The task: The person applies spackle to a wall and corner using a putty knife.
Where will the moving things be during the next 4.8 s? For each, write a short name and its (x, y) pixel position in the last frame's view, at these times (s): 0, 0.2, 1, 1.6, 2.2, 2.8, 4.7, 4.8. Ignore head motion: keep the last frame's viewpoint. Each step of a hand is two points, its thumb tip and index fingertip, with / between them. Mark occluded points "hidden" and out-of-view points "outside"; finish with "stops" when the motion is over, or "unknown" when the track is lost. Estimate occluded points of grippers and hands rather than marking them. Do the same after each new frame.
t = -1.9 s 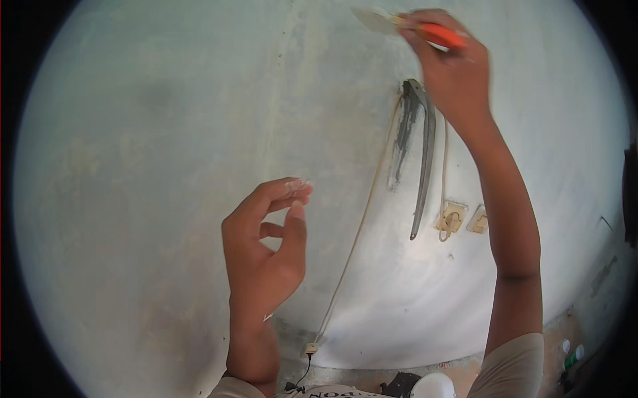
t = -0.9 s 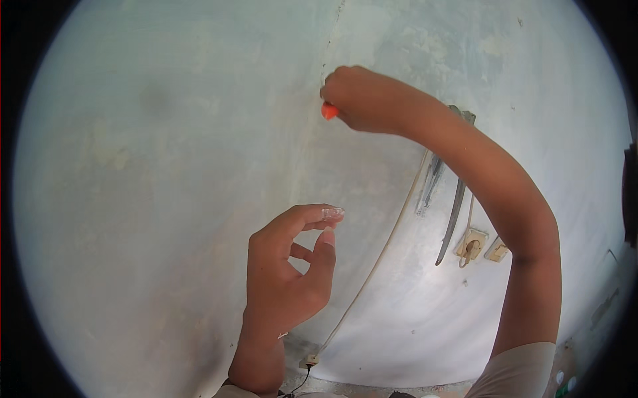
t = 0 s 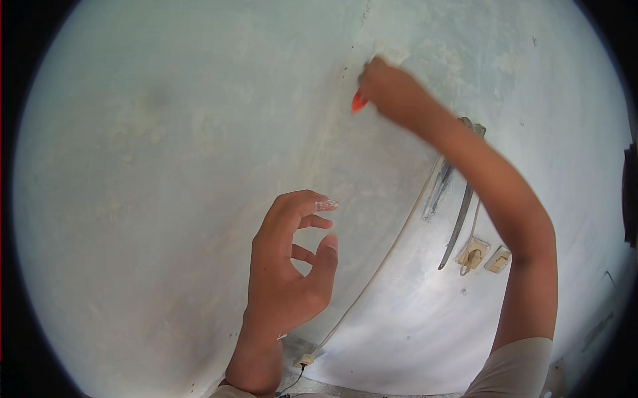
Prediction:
paintbrush with orange-tipped handle: (369, 82) (350, 157) (354, 89) (414, 28) (396, 117) (431, 5) (388, 57) (365, 108)
left hand: (323, 241)/(335, 205) (335, 237)/(349, 204) (313, 250)/(323, 222) (351, 232)/(370, 200) (371, 216)/(392, 187) (394, 189)/(414, 163) (372, 213)/(390, 187) unknown
right hand: (378, 94)/(369, 94) (362, 170)/(358, 167) (369, 102)/(350, 96) (416, 26)/(413, 24) (412, 134)/(392, 125) (447, 13)/(454, 8) (404, 64)/(388, 58) (379, 118)/(360, 113)

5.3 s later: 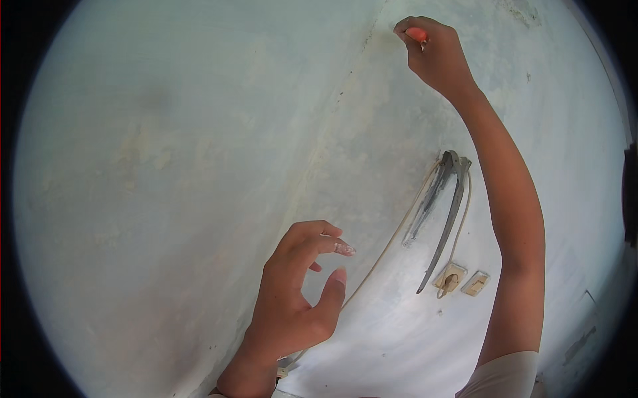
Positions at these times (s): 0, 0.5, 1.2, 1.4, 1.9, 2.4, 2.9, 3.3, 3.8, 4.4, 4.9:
paintbrush with orange-tipped handle: (410, 34) (335, 189) (344, 196) (349, 182) (319, 207) (356, 145) (390, 280) (425, 164) (369, 193) (420, 81) (420, 127)
left hand: (331, 275)/(348, 252) (318, 286)/(335, 264) (323, 296)/(334, 277) (322, 301)/(335, 282) (312, 305)/(327, 288) (303, 309)/(316, 293) (355, 336)/(358, 319) (390, 328)/(400, 316) (349, 278)/(365, 263) (342, 282)/(355, 269) (347, 282)/(363, 268)
right hand: (407, 33)/(402, 34) (348, 196)/(331, 193) (355, 205)/(337, 199) (351, 191)/(338, 189) (331, 220)/(315, 213) (361, 159)/(352, 154) (401, 286)/(383, 281) (433, 180)/(426, 170) (380, 206)/(368, 195) (432, 91)/(419, 81) (421, 126)/(420, 125)

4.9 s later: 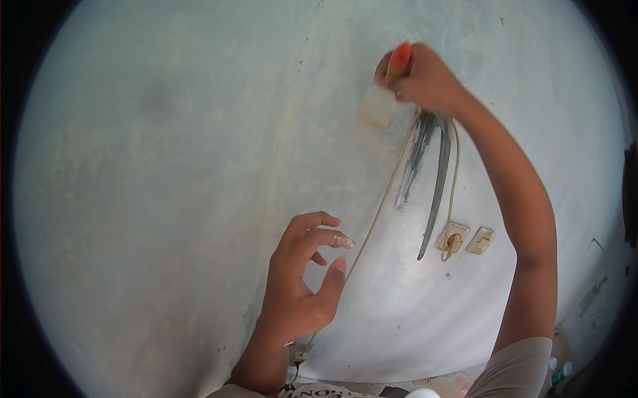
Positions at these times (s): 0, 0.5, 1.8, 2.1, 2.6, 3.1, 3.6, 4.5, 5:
paintbrush with orange-tipped handle: (389, 82) (363, 38) (369, 280) (409, 363) outside outside outside outside outside
left hand: (334, 262)/(348, 244) (325, 272)/(336, 256) (350, 343)/(357, 329) (392, 394)/(385, 382) (373, 382)/(377, 379) (402, 397)/(405, 392) outside outside outside
right hand: (389, 81)/(388, 80) (376, 47)/(360, 38) (382, 291)/(368, 286) (421, 374)/(411, 371) outside outside outside outside outside

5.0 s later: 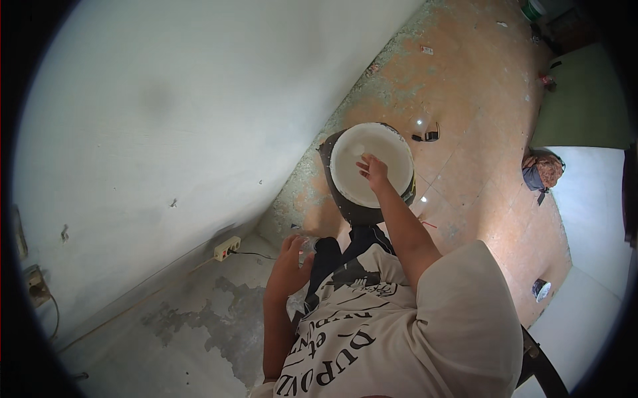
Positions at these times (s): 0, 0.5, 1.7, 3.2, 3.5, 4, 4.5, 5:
paintbrush with orange-tipped handle: (362, 158) (354, 162) (358, 165) (192, 284) (146, 296) (76, 327) (63, 295) hidden
left hand: (311, 254)/(307, 238) (320, 252)/(316, 234) (343, 237)/(336, 216) (205, 293)/(203, 280) (161, 314)/(154, 302) (94, 352)/(86, 337) (129, 375)/(107, 373) unknown
right hand: (364, 156)/(361, 155) (355, 163)/(353, 161) (380, 166)/(361, 168) (218, 296)/(203, 285) (176, 312)/(159, 296) (99, 335)/(93, 318) (91, 304)/(74, 312) unknown

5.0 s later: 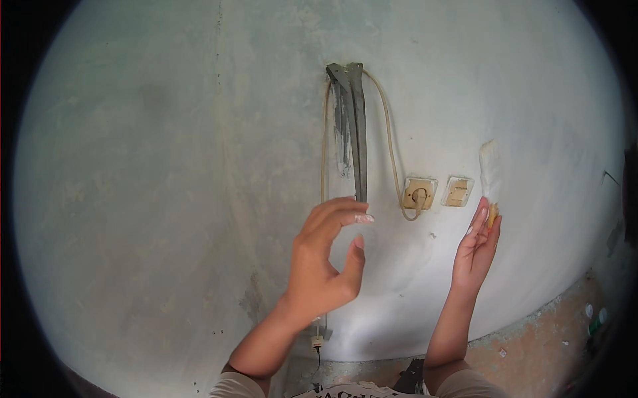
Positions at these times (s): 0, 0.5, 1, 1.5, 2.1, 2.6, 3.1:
paintbrush with orange-tipped handle: (492, 202) (509, 102) (458, 23) outside outside hidden hidden
left hand: (353, 240)/(366, 222) (308, 135)/(322, 115) (251, 91)/(263, 76) (243, 73)/(252, 52) (221, 43)/(228, 23) (216, 41)/(222, 23) (211, 44)/(215, 24)
right hand: (501, 222)/(491, 204) (522, 116)/(507, 103) (473, 27)/(463, 19) outside outside outside outside

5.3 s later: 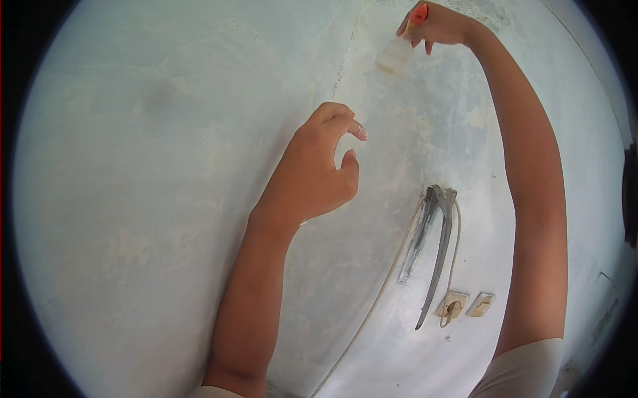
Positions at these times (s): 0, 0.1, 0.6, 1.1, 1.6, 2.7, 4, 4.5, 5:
paintbrush with orange-tipped handle: (407, 37) (406, 22) (416, 12) (430, 101) (415, 19) (376, 94) (450, 92) (438, 13) (459, 91)
left hand: (345, 155)/(361, 141) (344, 155)/(360, 141) (347, 160)/(361, 146) (346, 161)/(362, 147) (345, 166)/(358, 155) (345, 171)/(360, 158) unknown
right hand: (409, 36)/(404, 37) (406, 15)/(414, 22) (423, 13)/(423, 16) (436, 102)/(428, 98) (426, 21)/(420, 23) (379, 98)/(376, 101) (449, 93)/(447, 94) (446, 13)/(443, 16) (462, 96)/(459, 98)

